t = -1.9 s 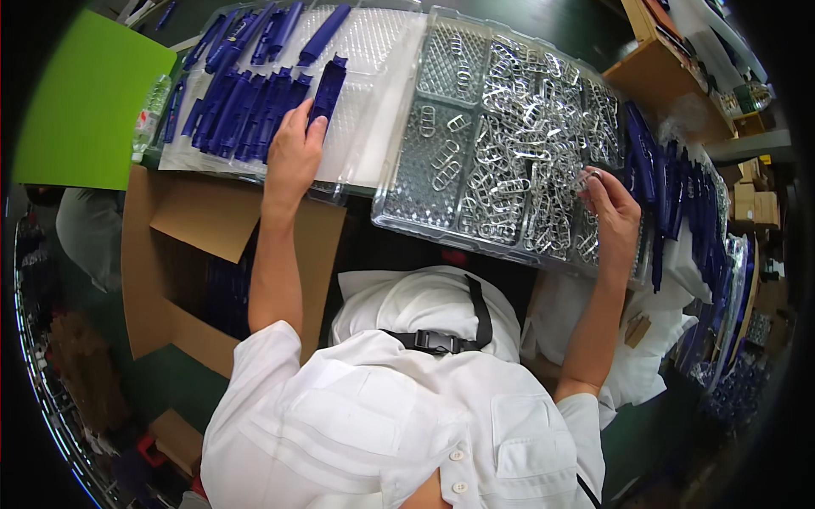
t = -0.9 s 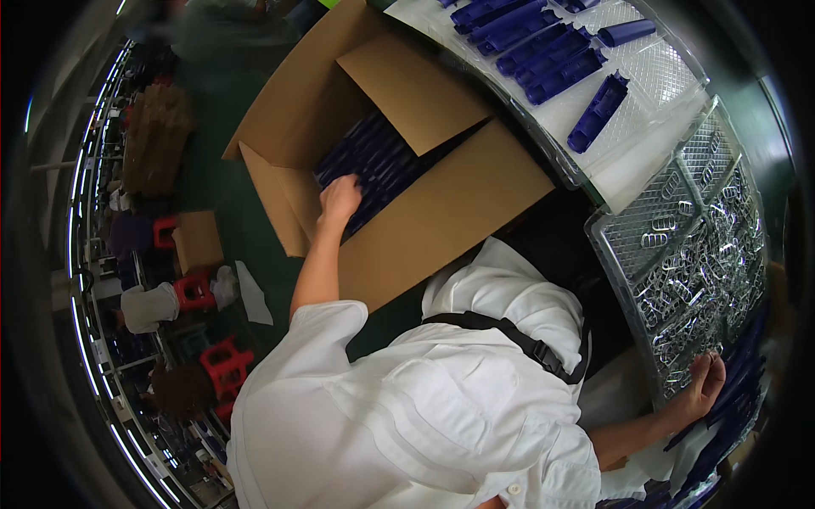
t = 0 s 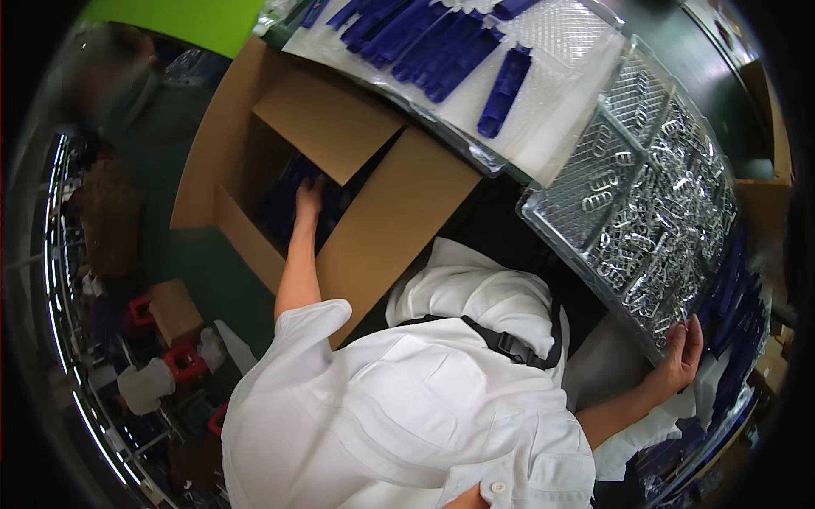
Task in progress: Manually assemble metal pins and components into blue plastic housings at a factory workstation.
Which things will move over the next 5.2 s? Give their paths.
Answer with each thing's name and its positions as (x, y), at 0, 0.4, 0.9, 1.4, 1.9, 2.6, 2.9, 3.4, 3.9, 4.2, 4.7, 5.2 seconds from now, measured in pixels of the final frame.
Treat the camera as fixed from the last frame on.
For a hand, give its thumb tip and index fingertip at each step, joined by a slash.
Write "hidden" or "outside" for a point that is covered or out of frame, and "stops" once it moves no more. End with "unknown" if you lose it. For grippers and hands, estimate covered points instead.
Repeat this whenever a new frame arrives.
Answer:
blue plastic housing: hidden (351, 202) (554, 311) (591, 317) (597, 312) (622, 316) (621, 339) (655, 276) outside hidden hidden hidden
silver oval insert: (683, 319) (634, 335) (609, 320) (596, 326) (588, 315) (613, 336) (623, 346) (664, 279) hidden hidden hidden hidden
silver oval insert: hidden hidden hidden hidden hidden hidden hidden hidden hidden hidden (702, 258) (714, 289)
left hand: (322, 175)/(319, 177) (342, 179)/(344, 166) (557, 321)/(578, 293) (554, 329)/(583, 322) (570, 324)/(584, 314) (599, 332)/(614, 307) (584, 325)/(629, 307) (627, 281)/(657, 248) outside (297, 106)/(298, 75) (269, 267)/(249, 264) (373, 185)/(366, 181)
right hand: (684, 328)/(694, 317) (637, 341)/(640, 331) (623, 321)/(634, 312) (611, 327)/(621, 327) (612, 312)/(630, 310) (631, 315)/(652, 313) (633, 344)/(654, 341) (652, 328)/(669, 322) (664, 347)/(675, 344) (689, 306)/(699, 297) (699, 273)/(703, 262) (716, 304)/(717, 298)

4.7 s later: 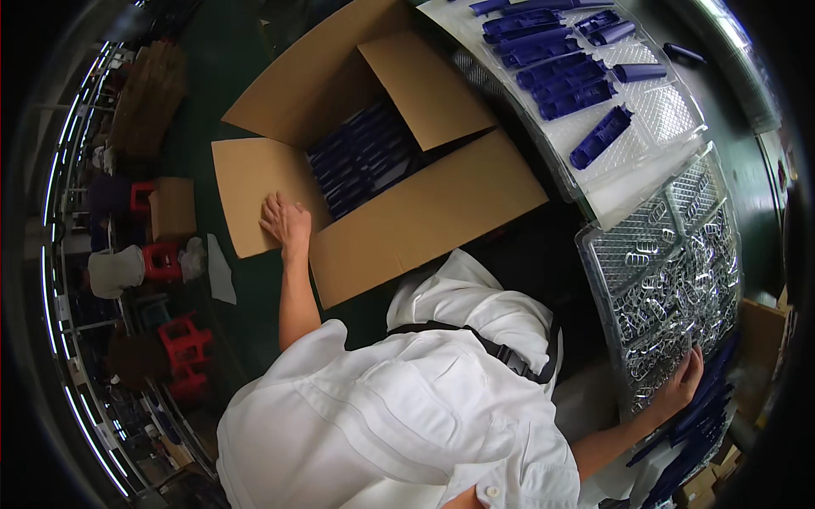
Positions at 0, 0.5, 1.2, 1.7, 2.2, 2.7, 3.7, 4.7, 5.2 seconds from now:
blue plastic housing: hidden hidden (465, 162) (614, 368) (613, 363) (615, 370) (620, 379) (625, 380) (627, 376)
silver oval insert: (694, 344) (696, 372) (651, 377) (620, 376) (608, 362) (612, 369) (623, 387) (628, 386) (630, 379)
left hand: (297, 202)/(278, 190) (422, 167)/(416, 161) (454, 175)/(476, 162) (585, 359)/(597, 362) (594, 359)/(598, 362) (605, 363)/(597, 360) (593, 366)/(638, 353) (590, 373)/(629, 376) (600, 378)/(641, 360)
right hand: (687, 355)/(693, 347) (695, 386)/(696, 382) (659, 384)/(670, 374) (632, 386)/(641, 387) (626, 372)/(634, 380) (619, 370)/(641, 367) (627, 390)/(644, 389) (638, 386)/(659, 380) (637, 383)/(656, 377)

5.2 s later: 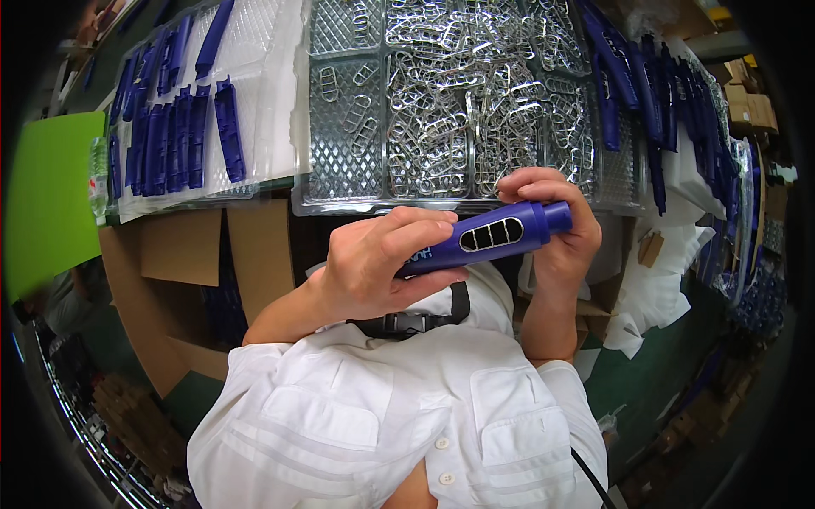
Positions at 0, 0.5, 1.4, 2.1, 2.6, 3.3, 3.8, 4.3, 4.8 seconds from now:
blue plastic housing: (481, 239) outside hidden hidden hidden hidden hidden hidden hidden
blue plastic housing: hidden hidden hidden hidden (221, 321) (406, 225) (422, 229) (442, 220) (453, 257)
silver oval insert: hidden hidden hidden (563, 105) (570, 142) (398, 238) (418, 234) (434, 238) (454, 244)
left hand: (462, 272)/(453, 223) outside (213, 344)/(215, 337) (252, 284)/(244, 282) (226, 322)/(226, 319) (375, 269)/(402, 219) (401, 256)/(424, 229) (418, 233)/(421, 239) (411, 284)/(422, 231)
right hand: (518, 212)/(521, 188) (538, 205)/(539, 188) (541, 120)/(527, 99) (575, 105)/(572, 88) (586, 141)/(584, 128) (426, 225)/(430, 214) (442, 217)/(439, 202) (445, 216)/(454, 195) (479, 238)/(506, 226)

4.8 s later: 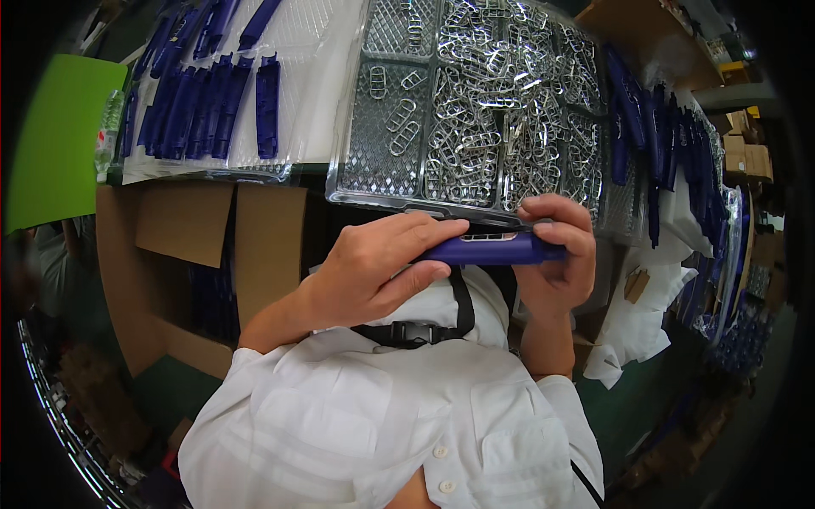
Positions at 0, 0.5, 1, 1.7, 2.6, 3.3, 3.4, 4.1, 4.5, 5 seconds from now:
blue plastic housing: (486, 248) (477, 220) hidden hidden hidden hidden hidden hidden hidden hidden
blue plastic housing: hidden hidden hidden hidden hidden (216, 297) (192, 310) (480, 232) (472, 235) (485, 226)
silver oval insert: hidden hidden hidden hidden (604, 157) (594, 166) (577, 175) (484, 238) (470, 240) (478, 233)
left hand: (443, 272)/(460, 221) (446, 247)/(451, 195) outside (178, 312)/(172, 318) (233, 276)/(224, 271) (218, 293)/(210, 294) (190, 314)/(190, 306) (451, 265)/(478, 228) (449, 262)/(474, 230) (469, 237)/(472, 243)
right hand: (508, 236)/(540, 222) (525, 212)/(548, 192) (572, 204)/(587, 186) (552, 135)/(556, 117) (621, 165)/(624, 143) (606, 172)/(615, 156) (592, 180)/(594, 167) (506, 225)/(517, 216) (493, 227)/(505, 220) (489, 221)/(502, 200)

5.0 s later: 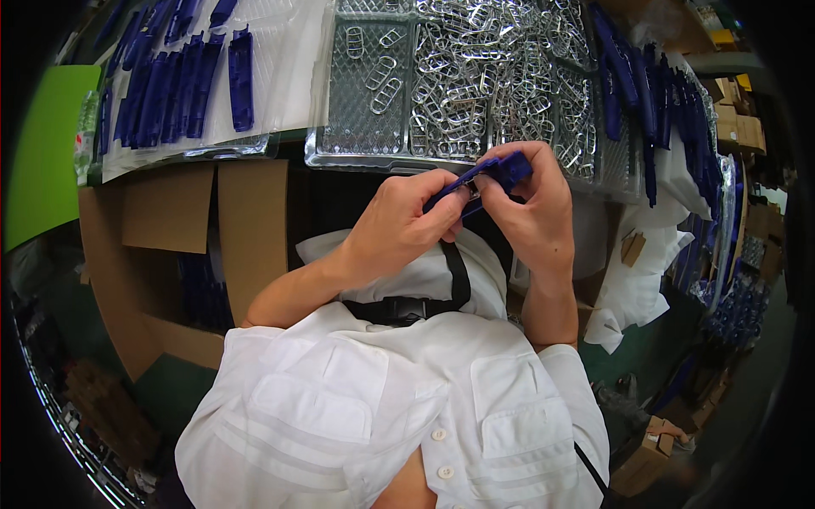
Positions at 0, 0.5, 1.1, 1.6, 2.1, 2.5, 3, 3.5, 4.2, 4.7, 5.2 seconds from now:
blue plastic housing: (478, 183) (486, 183) (488, 192) outside hidden hidden hidden hidden hidden hidden hidden
blue plastic housing: hidden hidden hidden hidden hidden hidden hidden hidden (178, 290) (421, 197) (475, 195)
silver oval insert: (471, 191) (483, 192) (502, 193) hidden hidden hidden hidden hidden hidden hidden hidden
silver oval insert: hidden hidden hidden hidden hidden hidden (601, 108) (584, 114) (577, 128) (468, 188) (473, 200)
left hand: (462, 195)/(464, 202) (461, 211)/(468, 165) (449, 218)/(459, 158) outside (116, 252)/(110, 237) (162, 321)/(156, 329) (210, 325)/(204, 322) (212, 269)/(203, 258) (180, 292)/(183, 287) (396, 223)/(424, 184) (441, 220)/(468, 189)
right hand: (482, 177)/(494, 155) (504, 175)/(530, 148) (513, 186)/(541, 163) (574, 175)/(591, 156) (569, 95)/(572, 84) (578, 85)/(579, 85) (613, 118)/(615, 103) (603, 118)/(604, 105) (599, 131)/(597, 119) (493, 176)/(502, 157) (504, 186)/(511, 176)

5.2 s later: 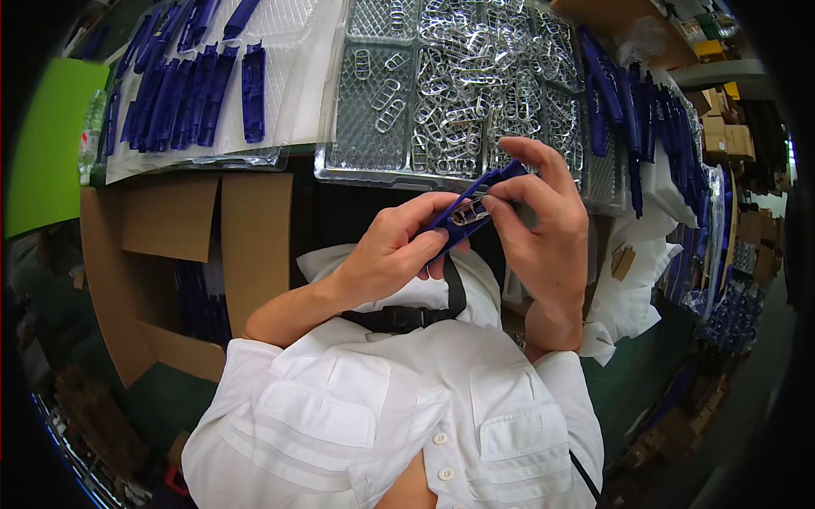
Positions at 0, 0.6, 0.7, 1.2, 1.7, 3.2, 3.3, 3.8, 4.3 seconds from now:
blue plastic housing: (471, 209) (477, 210) (475, 211) (493, 237) (481, 213) hidden hidden hidden hidden
silver oval insert: (470, 213) (468, 217) (467, 217) (494, 224) (496, 214) hidden hidden hidden hidden
silver oval insert: hidden hidden hidden hidden hidden (579, 139) (585, 139) (579, 149) (560, 147)
left hand: (440, 232)/(465, 204) (457, 229)/(470, 219) (457, 222)/(461, 228) (454, 257)/(473, 211) (454, 236)/(461, 179) (190, 365)/(178, 362) (204, 357)/(200, 356) (203, 263)/(200, 261) (169, 292)/(166, 277)
right hand: (498, 200)/(504, 191) (480, 211)/(484, 184) (481, 207)/(486, 186) (511, 224)/(532, 205) (518, 201)/(529, 175) (591, 136)/(591, 133) (592, 140)/(591, 134) (593, 146)/(592, 139) (576, 144)/(572, 133)

